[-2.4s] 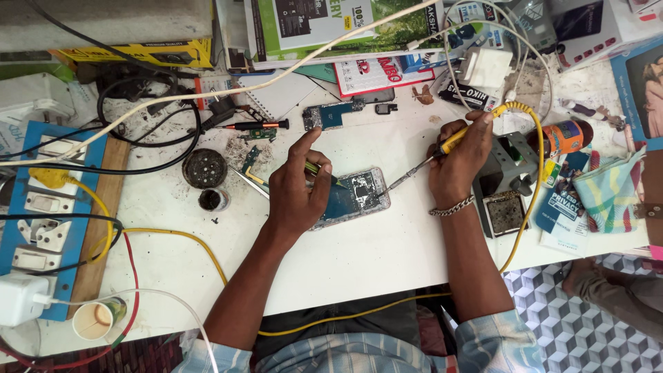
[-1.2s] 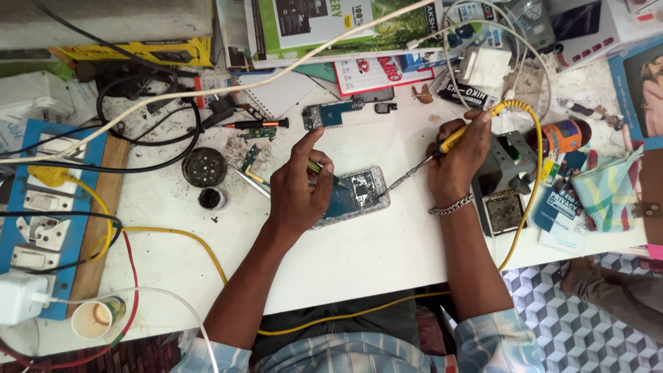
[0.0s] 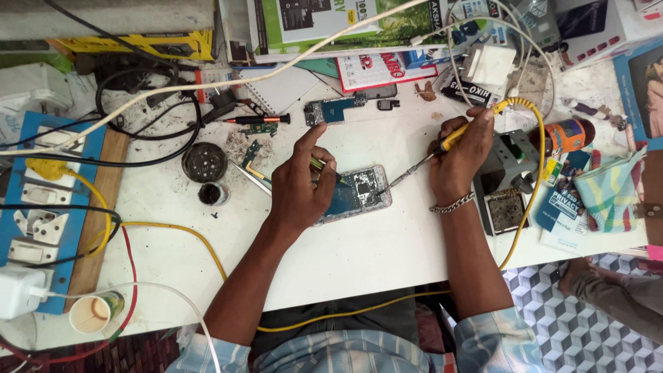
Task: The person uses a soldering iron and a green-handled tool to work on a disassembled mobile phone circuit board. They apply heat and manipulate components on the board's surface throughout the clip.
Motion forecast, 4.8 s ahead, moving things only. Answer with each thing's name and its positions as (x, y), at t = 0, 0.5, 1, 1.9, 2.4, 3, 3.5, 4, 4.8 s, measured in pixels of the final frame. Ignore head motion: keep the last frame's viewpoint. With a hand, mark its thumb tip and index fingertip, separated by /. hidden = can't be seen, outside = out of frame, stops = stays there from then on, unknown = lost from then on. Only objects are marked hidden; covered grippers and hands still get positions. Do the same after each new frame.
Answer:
yellow soldering iron: (446, 143) (447, 144) (449, 143) (451, 147) (450, 151) (447, 153) (440, 153) stops
green and black precision screwdriver: (325, 169) (326, 168) (307, 168) hidden hidden (265, 204) (278, 178) (280, 179) (278, 184)
left hand: (331, 163)/(321, 124) (333, 163)/(323, 126) (325, 164)/(306, 135) (395, 321)/(408, 316) (352, 300)/(346, 284) (273, 215)/(249, 182) (270, 170)/(253, 142) (272, 172)/(257, 141) (273, 177)/(259, 160)
right hand: (495, 110)/(469, 114) (493, 111)/(468, 116) (495, 111)/(469, 114) (504, 116)/(476, 116) (501, 117)/(473, 120) (497, 123)/(470, 123) (489, 122)/(463, 124) (482, 129)/(459, 130) (482, 124)/(458, 127)

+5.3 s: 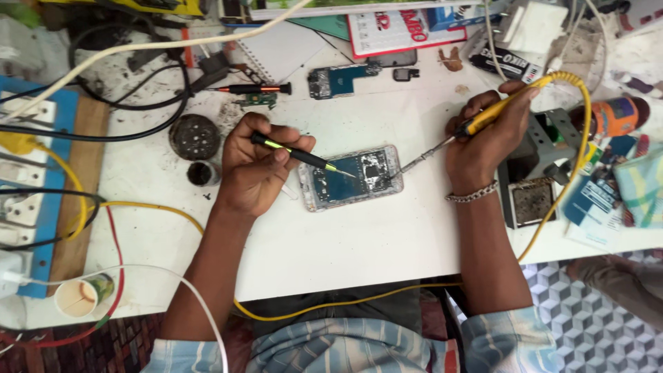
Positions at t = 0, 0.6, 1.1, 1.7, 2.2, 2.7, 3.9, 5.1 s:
green and black precision screwdriver: (298, 154) (269, 177) (268, 172) (266, 169) (268, 165) (268, 167) (273, 165) (289, 171)
left hand: (284, 155)/(265, 131) (213, 158)/(222, 169) (234, 168)/(227, 179) (266, 165)/(247, 181) (232, 149)/(221, 167) (233, 150)/(221, 167) (257, 182)/(243, 159) (286, 170)/(287, 161)
right hand: (542, 92)/(506, 91) (539, 91)/(504, 92) (536, 91)/(501, 94) (549, 98)/(511, 97) (556, 114)/(517, 106) (561, 109)/(518, 105) (562, 101)/(520, 100) (563, 103)/(521, 101)

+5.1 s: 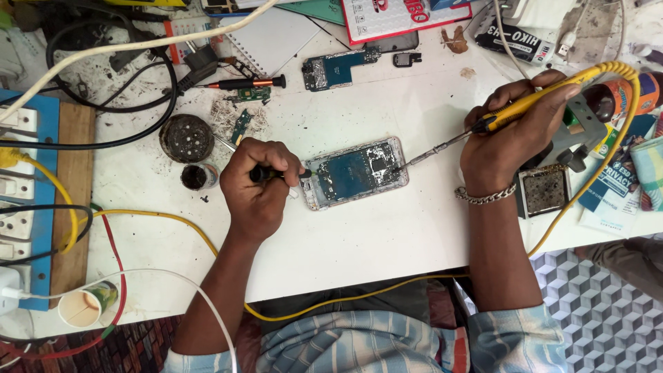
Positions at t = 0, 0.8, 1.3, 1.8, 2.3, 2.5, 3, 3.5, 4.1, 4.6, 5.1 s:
yellow soldering iron: (492, 122) (494, 122) (493, 122) (499, 123) (506, 115) (499, 111) (447, 116) (429, 115) stops
left hand: (279, 171)/(278, 165) (281, 171)/(283, 164) (281, 172)/(282, 165) (280, 170)/(282, 163) (281, 174)/(279, 157) (285, 169)/(276, 144) (287, 171)/(257, 122) (290, 177)/(274, 134) (290, 176)/(275, 133) (288, 176)/(280, 134) (290, 177)/(281, 136)
right hand: (588, 87)/(538, 83) (588, 84)/(538, 81) (579, 87)/(539, 82) (586, 82)/(540, 84) (586, 83)/(542, 74) (576, 85)/(529, 79) (508, 92)/(480, 88) (482, 89)/(457, 89) (474, 92)/(450, 92) stops

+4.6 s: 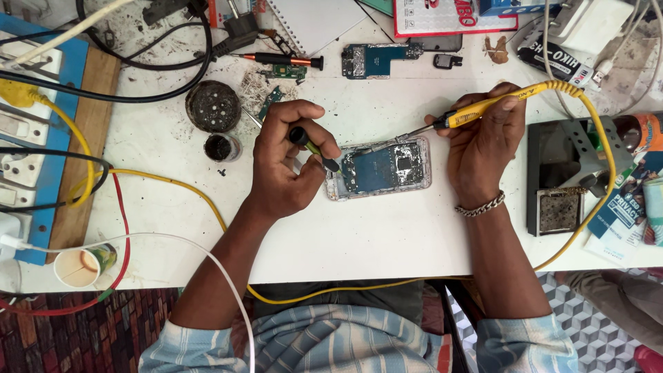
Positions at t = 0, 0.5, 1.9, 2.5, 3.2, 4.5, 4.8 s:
right hand: (516, 99)/(490, 100) (516, 99)/(490, 100) (519, 97)/(490, 92) (531, 98)/(501, 88) (514, 99)/(487, 95) stops

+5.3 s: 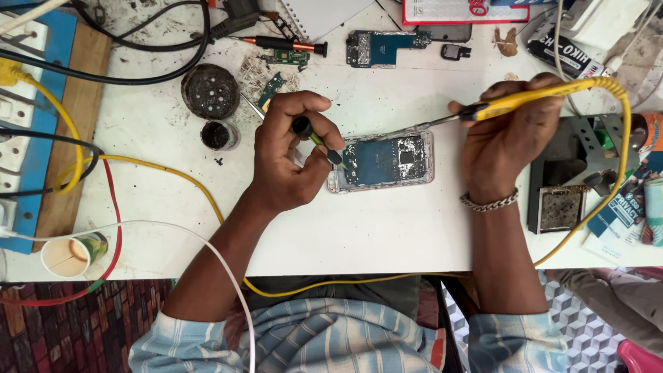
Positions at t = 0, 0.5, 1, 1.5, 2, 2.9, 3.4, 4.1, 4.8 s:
yellow soldering iron: (485, 110) (460, 113) (464, 110) (462, 106) (461, 106) (464, 105) stops
green and black precision screwdriver: (319, 143) (320, 142) (319, 141) (319, 141) (318, 140) (318, 139) (315, 135) (307, 124) (310, 121)
left hand: (319, 149)/(324, 105) (320, 147)/(324, 103) (319, 147)/(323, 103) (320, 145)/(324, 103) (320, 145)/(324, 103) (320, 145)/(322, 102) (313, 140)/(311, 92) (307, 121)/(291, 84) (309, 119)/(294, 79)
right hand: (559, 98)/(531, 86) (526, 99)/(501, 87) (527, 94)/(503, 85) (526, 91)/(500, 82) (524, 90)/(502, 79) (524, 91)/(503, 81) (542, 93)/(511, 82) (532, 91)/(505, 85) (534, 90)/(506, 80)

